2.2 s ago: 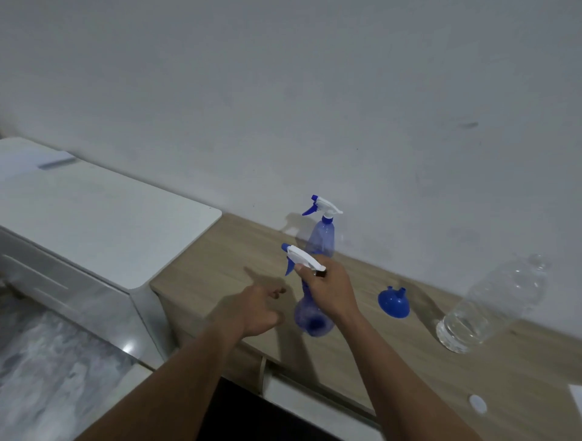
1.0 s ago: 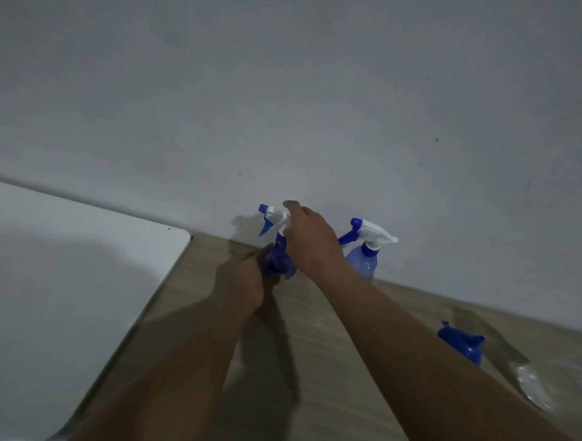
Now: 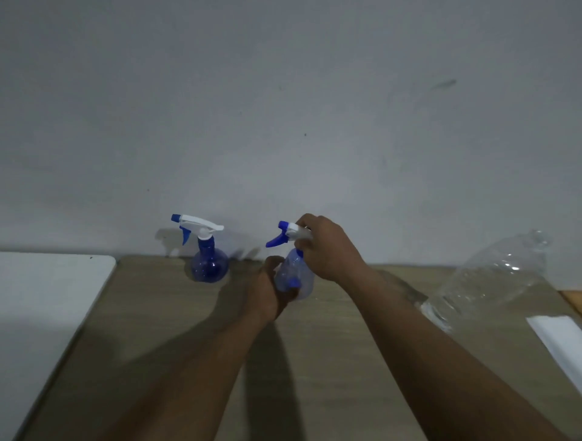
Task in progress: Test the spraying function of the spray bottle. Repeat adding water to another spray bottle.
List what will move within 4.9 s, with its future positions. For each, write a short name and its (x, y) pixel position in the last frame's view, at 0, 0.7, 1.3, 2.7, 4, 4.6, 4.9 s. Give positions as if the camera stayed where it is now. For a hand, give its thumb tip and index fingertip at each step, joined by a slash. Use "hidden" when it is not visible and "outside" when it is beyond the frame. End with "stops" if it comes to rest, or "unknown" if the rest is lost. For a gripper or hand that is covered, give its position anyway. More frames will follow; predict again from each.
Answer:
translucent light blue spray bottle body: (295, 276) (386, 360) (383, 358) (376, 353) (391, 356) (371, 348) (371, 348)
white and blue spray head with tube: (294, 233) (403, 320) (412, 327) (415, 327) (525, 240) (434, 341) (421, 346)
left hand: (299, 285)/(285, 254) (410, 383)/(382, 338) (409, 382)/(391, 348) (409, 384)/(394, 333) (423, 379)/(411, 345) (404, 377)/(383, 335) (406, 375)/(383, 334)
right hand: (303, 243)/(297, 232) (406, 344)/(415, 319) (421, 344)/(417, 327) (418, 347)/(413, 328) (523, 261)/(545, 217) (445, 354)/(441, 344) (435, 355)/(429, 340)

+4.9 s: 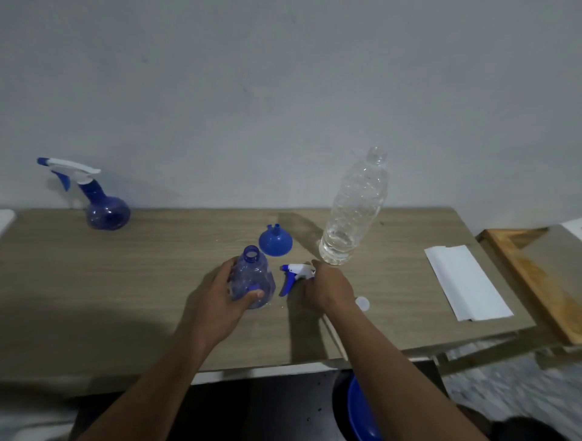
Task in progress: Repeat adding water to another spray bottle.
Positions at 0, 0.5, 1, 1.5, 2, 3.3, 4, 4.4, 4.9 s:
blue plastic funnel: (276, 240) (276, 240) (269, 241) (272, 213) (259, 216) (258, 231) (258, 233) (253, 238) (249, 236)
right hand: (306, 280)/(310, 268) (311, 241)/(319, 237) (275, 252)/(265, 223) (262, 214)/(276, 190) (257, 248)/(272, 198) (268, 256)/(266, 234) (270, 259)/(269, 231) (253, 262)/(268, 216) (247, 259)/(264, 215)

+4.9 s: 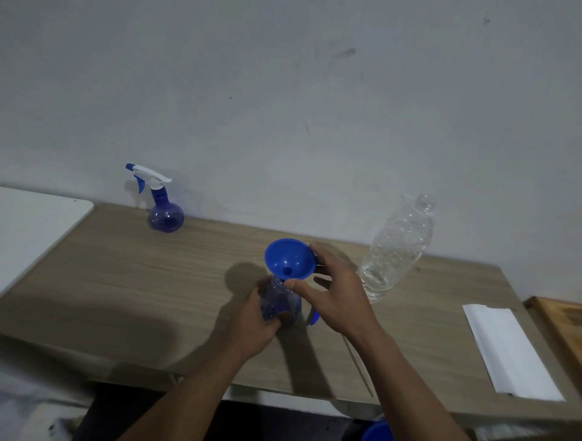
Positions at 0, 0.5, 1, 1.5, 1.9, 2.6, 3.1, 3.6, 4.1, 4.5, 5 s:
clear plastic water bottle: (398, 247) (398, 247) (395, 249) (417, 226) (403, 286) (430, 304) (430, 296) (397, 300) (391, 256) (389, 259) (394, 252)
left hand: (288, 314)/(281, 281) (293, 313)/(274, 274) (317, 281)/(275, 234) (312, 276)/(283, 238) (310, 277)/(291, 246) (313, 275)/(285, 240) (312, 274)/(285, 239) (309, 278)/(290, 245) (309, 276)/(288, 244) (311, 277)/(290, 244) (312, 295)/(277, 241)
right hand: (288, 281)/(308, 242) (323, 262)/(338, 237) (371, 257)/(413, 242) (394, 235)/(449, 205) (382, 290)/(376, 213) (402, 304)/(370, 235) (397, 297)/(359, 231) (373, 303)/(356, 230) (374, 261)/(424, 215) (374, 261)/(431, 226) (333, 244)/(370, 203)

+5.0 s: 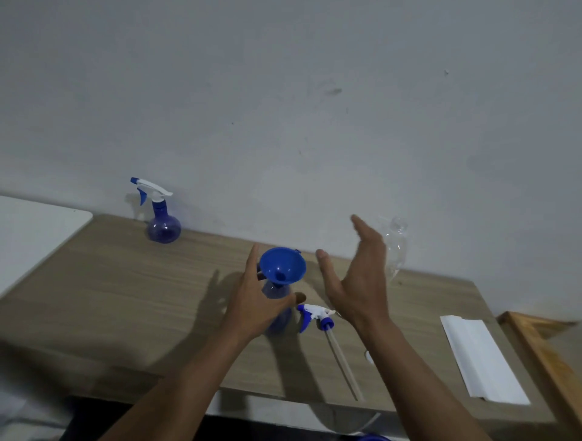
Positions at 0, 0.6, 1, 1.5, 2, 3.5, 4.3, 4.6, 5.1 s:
translucent light blue spray bottle body: (277, 307) (275, 306) (272, 303) (272, 301) (272, 302) (272, 304) (270, 305) stops
white and blue spray head with tube: (316, 313) (316, 313) (316, 313) (316, 313) (312, 312) (295, 181) (266, 263) (270, 260) (282, 261)
blue plastic funnel: (282, 266) (279, 262) (309, 245) (298, 275) (298, 286) stops
left hand: (302, 299)/(272, 249) (282, 301)/(271, 286) (278, 308)/(269, 287) stops
right hand: (321, 251)/(353, 217) (268, 278)/(271, 236) (307, 256)/(316, 226) (293, 288)/(303, 268) (314, 301)/(313, 286) (293, 191)/(302, 172) (274, 275)/(264, 252) (274, 282)/(271, 270) (269, 282)/(276, 279)

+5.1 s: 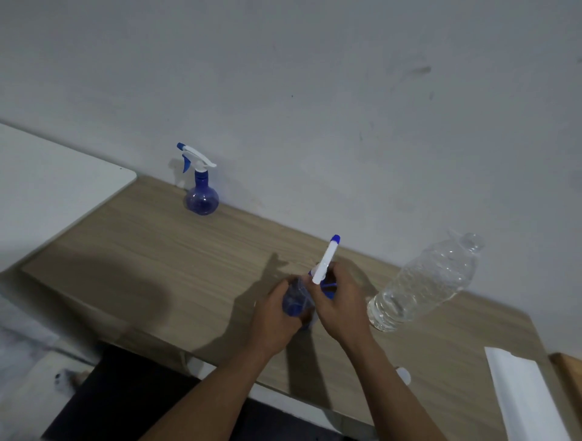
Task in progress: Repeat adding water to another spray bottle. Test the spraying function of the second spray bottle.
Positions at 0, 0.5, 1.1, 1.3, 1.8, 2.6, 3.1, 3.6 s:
translucent light blue spray bottle body: (298, 302) (298, 302) (296, 303) (296, 302) (296, 303) (295, 362) (280, 424) (291, 433)
white and blue spray head with tube: (326, 260) (328, 265) (329, 266) (328, 264) (328, 265) (302, 282) (245, 336) (256, 342)
left hand: (313, 311)/(305, 282) (315, 314)/(305, 285) (313, 315)/(307, 284) (302, 317)/(305, 285) (301, 312)/(301, 286) (245, 313)/(224, 285) (183, 315)/(162, 281) (177, 314)/(157, 280)
right hand: (307, 279)/(315, 277) (304, 281)/(318, 278) (307, 280)/(321, 283) (309, 283)/(316, 285) (312, 282)/(319, 289) (285, 285)/(284, 283) (223, 340)/(230, 355) (233, 354)/(249, 372)

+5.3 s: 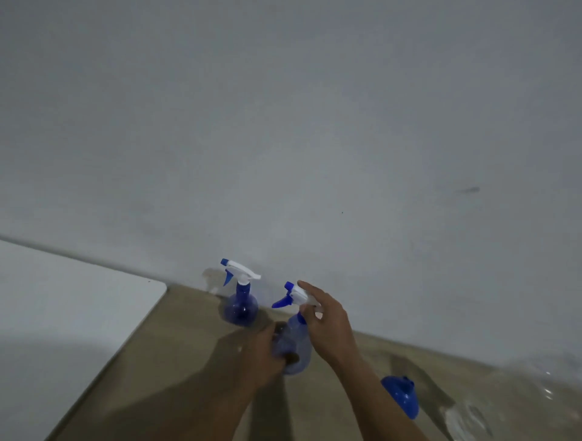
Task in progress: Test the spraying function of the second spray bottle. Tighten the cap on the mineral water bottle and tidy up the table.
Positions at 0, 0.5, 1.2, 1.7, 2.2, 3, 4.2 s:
translucent light blue spray bottle body: (294, 346) (292, 318) stops
white and blue spray head with tube: (299, 296) (295, 277) stops
small white bottle cap: outside outside outside outside outside outside (575, 356)
right hand: (307, 308)/(298, 282) (303, 289)/(301, 267) (323, 311)/(336, 288) (429, 418)/(432, 396) outside outside (578, 359)/(575, 348)

